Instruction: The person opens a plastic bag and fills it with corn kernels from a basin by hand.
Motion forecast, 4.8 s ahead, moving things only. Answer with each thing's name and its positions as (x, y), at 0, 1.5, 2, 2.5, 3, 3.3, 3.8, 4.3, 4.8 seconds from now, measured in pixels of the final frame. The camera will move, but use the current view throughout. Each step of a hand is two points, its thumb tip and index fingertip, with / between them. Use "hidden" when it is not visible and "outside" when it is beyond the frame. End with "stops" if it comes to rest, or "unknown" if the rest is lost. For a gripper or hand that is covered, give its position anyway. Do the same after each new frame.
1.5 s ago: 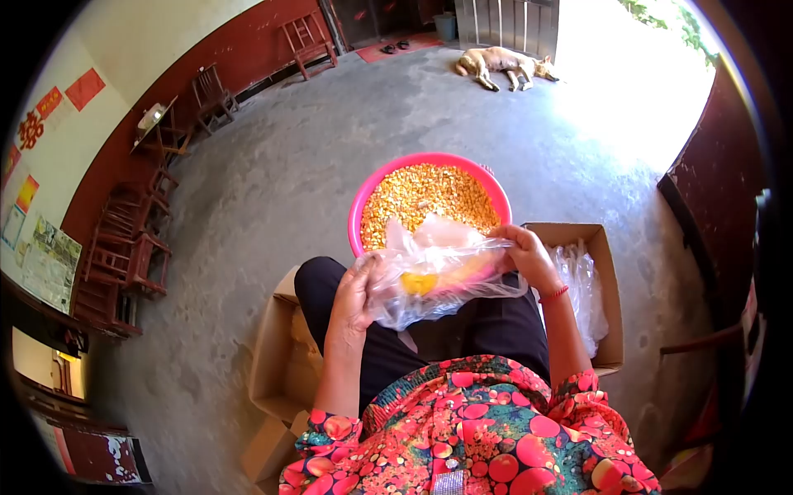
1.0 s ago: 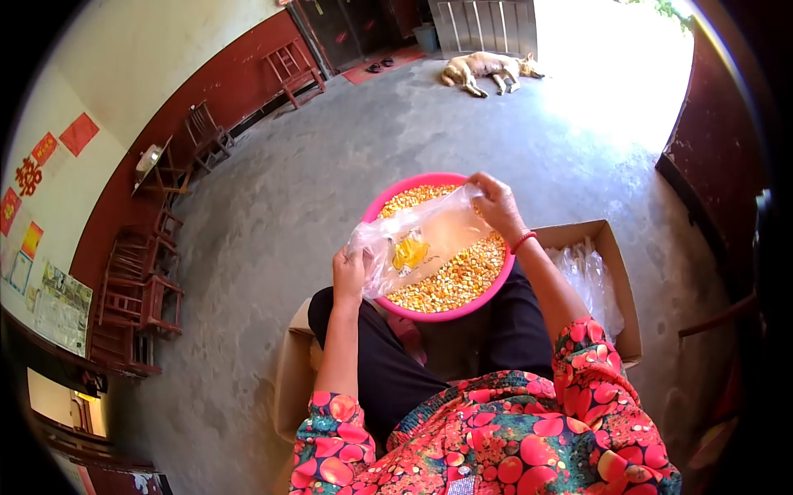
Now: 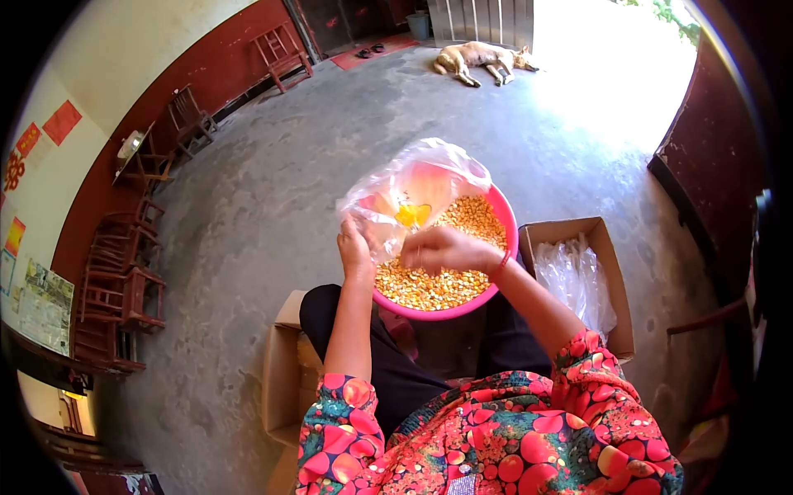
clear plastic bag with yellow smiley print: (411, 196) (429, 207) (415, 224) (407, 223) (417, 219) (412, 217) (397, 224) (412, 242) (419, 241)
left hand: (343, 217)/(365, 224) (373, 214)/(371, 204) (382, 228)/(383, 216) (354, 222)/(375, 224) (367, 233)/(360, 220) (360, 246)/(345, 213) (348, 253)/(357, 224) (360, 238)/(348, 225) (364, 254)/(370, 224)
right hand: (410, 263)/(409, 265) (439, 255)/(442, 267) (425, 198)/(420, 210) (417, 204)/(424, 199) (462, 241)/(469, 234) (462, 238)/(467, 231) (406, 226)/(395, 214) (411, 282)/(396, 282) (448, 226)/(446, 177)

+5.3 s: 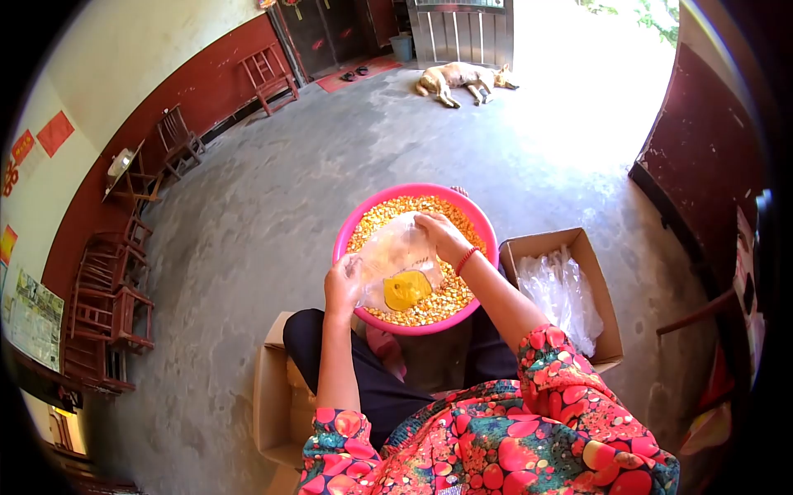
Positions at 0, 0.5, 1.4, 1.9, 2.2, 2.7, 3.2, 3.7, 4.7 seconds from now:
clear plastic bag with yellow smiley print: (396, 262) (388, 254) (379, 247) (378, 243) (379, 253) (386, 253) (384, 257) (379, 251) (382, 243)
left hand: (360, 261)/(356, 258) (337, 260)/(339, 244) (343, 272)/(346, 252) (345, 272)/(336, 242) (338, 272)/(330, 242) (352, 280)/(364, 267) (349, 271)/(350, 263) (354, 266)/(334, 250) (369, 266)/(348, 246)
right hand: (414, 215)/(409, 224) (390, 245)/(384, 235) (403, 261)/(387, 229) (389, 282)/(385, 275) (400, 280)/(407, 281) (368, 258)/(358, 254) (397, 256)/(394, 240) (434, 230)/(426, 228) (429, 261)/(433, 261)

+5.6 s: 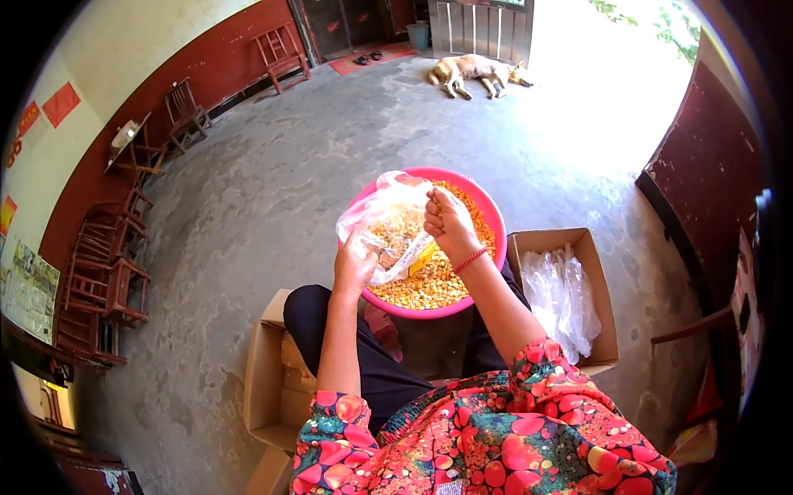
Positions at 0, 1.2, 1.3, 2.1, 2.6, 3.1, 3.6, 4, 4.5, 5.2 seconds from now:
left hand: (376, 250)/(357, 226) (361, 249)/(352, 228) (360, 249)/(349, 227) (363, 250)/(355, 228) (364, 250)/(355, 229) (365, 252)/(358, 230) (372, 251)/(360, 230) stops
right hand: (435, 188)/(430, 195) (439, 219)/(433, 216) (446, 220)/(441, 217) (438, 242)/(440, 241) (442, 235)/(444, 235) (461, 217)/(456, 219) (430, 176)/(425, 184) (396, 207)/(389, 210) (440, 237)/(439, 224) (437, 242)/(440, 242)

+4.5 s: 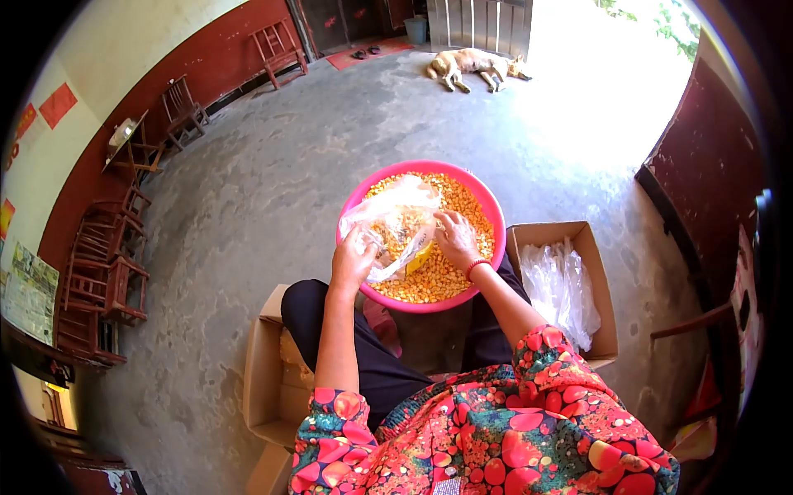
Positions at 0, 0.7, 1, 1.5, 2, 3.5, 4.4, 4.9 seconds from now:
right hand: (438, 230)/(437, 217) (436, 235)/(438, 235) (434, 236)/(435, 236) (470, 204)/(462, 214) (453, 181)/(447, 190) (446, 236)/(449, 237) (474, 201)/(470, 221) (439, 172)/(435, 192)

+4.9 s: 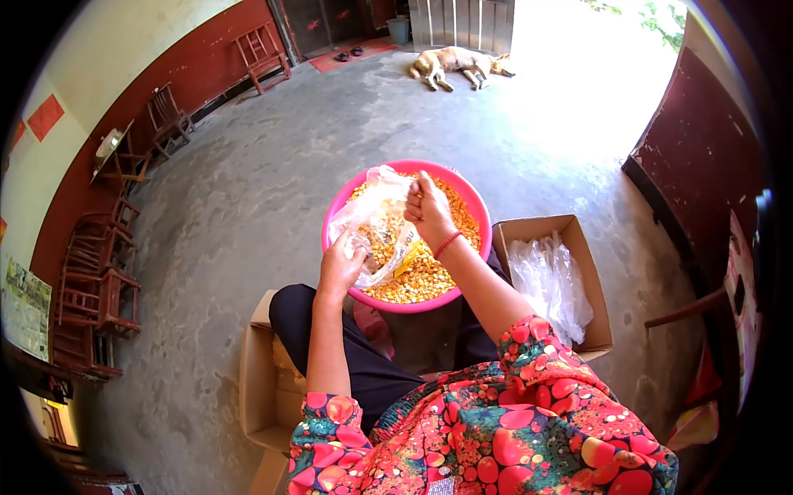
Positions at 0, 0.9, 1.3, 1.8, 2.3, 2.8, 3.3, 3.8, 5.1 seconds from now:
right hand: (421, 171)/(417, 191) (425, 213)/(426, 211) (426, 233)/(429, 233) (421, 231)/(427, 236) (442, 207)/(437, 214) (435, 217)/(430, 221) (430, 222)/(426, 224) (429, 223)/(425, 225) (417, 208)/(414, 208)

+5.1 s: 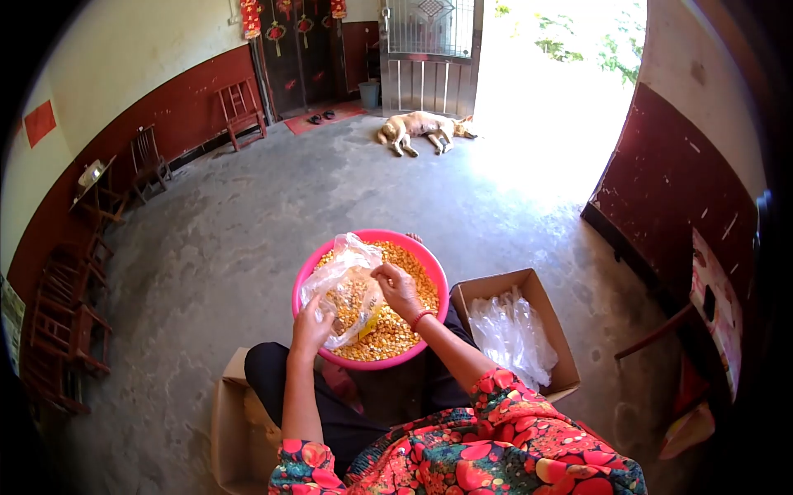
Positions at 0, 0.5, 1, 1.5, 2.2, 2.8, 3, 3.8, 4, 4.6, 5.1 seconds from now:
left hand: (330, 313)/(318, 293) (330, 314)/(319, 295) (330, 312)/(317, 294) (322, 306)/(309, 288) (325, 309)/(309, 288) (308, 306)/(296, 288) (318, 306)/(301, 289) (415, 327)/(419, 319) (415, 330)/(417, 320) (416, 323)/(405, 327) (399, 303)/(394, 314)
right hand: (378, 275)/(375, 275) (396, 304)/(401, 288) (387, 304)/(387, 302) (399, 288)/(396, 288) (347, 264)/(338, 268) (394, 316)/(379, 306) (386, 310)/(368, 293) (456, 317)/(456, 302) (454, 338)/(456, 322) (442, 355)/(441, 332) (442, 353)/(441, 331)

